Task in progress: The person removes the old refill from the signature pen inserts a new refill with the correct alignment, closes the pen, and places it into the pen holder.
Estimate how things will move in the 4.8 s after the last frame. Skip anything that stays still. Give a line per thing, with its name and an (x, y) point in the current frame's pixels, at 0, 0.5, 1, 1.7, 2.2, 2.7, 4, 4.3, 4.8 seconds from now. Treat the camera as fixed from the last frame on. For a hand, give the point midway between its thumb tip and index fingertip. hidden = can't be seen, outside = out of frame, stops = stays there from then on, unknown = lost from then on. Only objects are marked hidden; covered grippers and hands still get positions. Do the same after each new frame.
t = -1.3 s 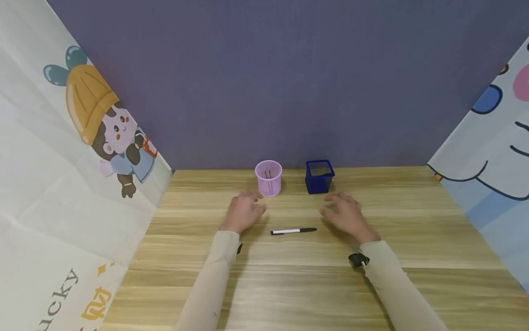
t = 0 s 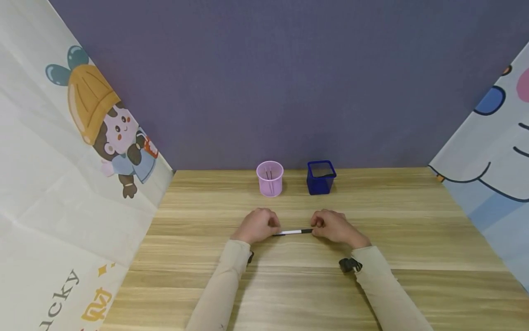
white pen barrel with black end: (287, 233) (288, 232) (287, 230) (287, 220) (286, 210) (287, 202) stops
black pen grip section: (308, 231) (309, 230) (309, 229) (307, 219) (306, 209) (308, 201) stops
left hand: (283, 230) (283, 235) (283, 233) (282, 221) (282, 210) (283, 202) (281, 200) stops
right hand: (315, 230) (316, 232) (316, 230) (315, 221) (315, 211) (317, 203) stops

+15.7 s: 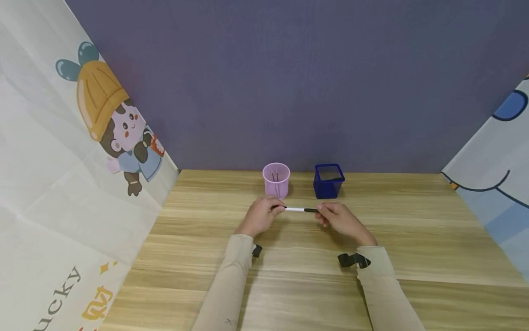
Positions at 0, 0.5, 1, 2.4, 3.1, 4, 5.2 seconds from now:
black pen grip section: (312, 211) (313, 211) (312, 210) (313, 209) (318, 207) (320, 206) (322, 204)
right hand: (321, 214) (322, 214) (321, 214) (324, 211) (329, 210) (331, 208) (333, 207)

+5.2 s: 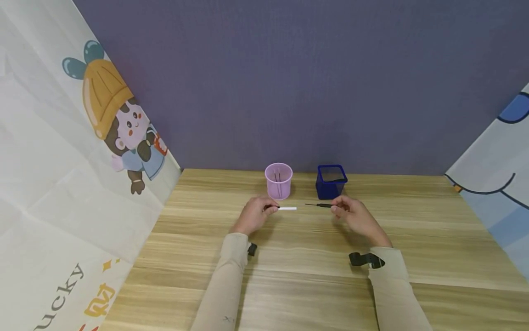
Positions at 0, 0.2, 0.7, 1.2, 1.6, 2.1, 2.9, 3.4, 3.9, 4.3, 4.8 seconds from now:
white pen barrel with black end: (283, 209) (284, 211) (286, 219) stops
black pen grip section: (325, 205) (324, 205) (324, 205) (324, 205) (324, 206) (323, 206) (319, 206) (314, 208) stops
thin black pen refill: (312, 205) (312, 205) (312, 205) (311, 205) (311, 205) (310, 206) (307, 205) (302, 207) stops
left hand: (281, 209) (282, 212) (284, 218) (283, 220) (282, 223) (282, 223) (284, 216) (289, 209) (294, 210) stops
right hand: (335, 208) (335, 208) (335, 208) (335, 208) (335, 208) (333, 209) (329, 207) (324, 209) stops

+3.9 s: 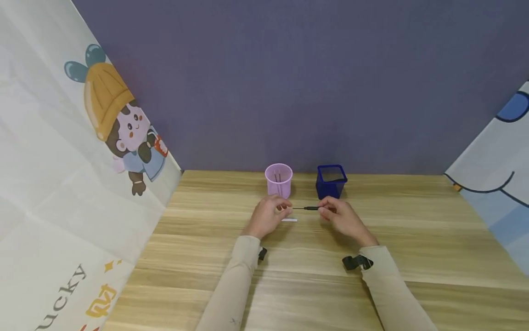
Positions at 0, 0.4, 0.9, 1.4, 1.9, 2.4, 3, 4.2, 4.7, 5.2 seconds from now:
left hand: (294, 210) (295, 210) (295, 211) (294, 211) (292, 211) (289, 210) (288, 210) (284, 210) stops

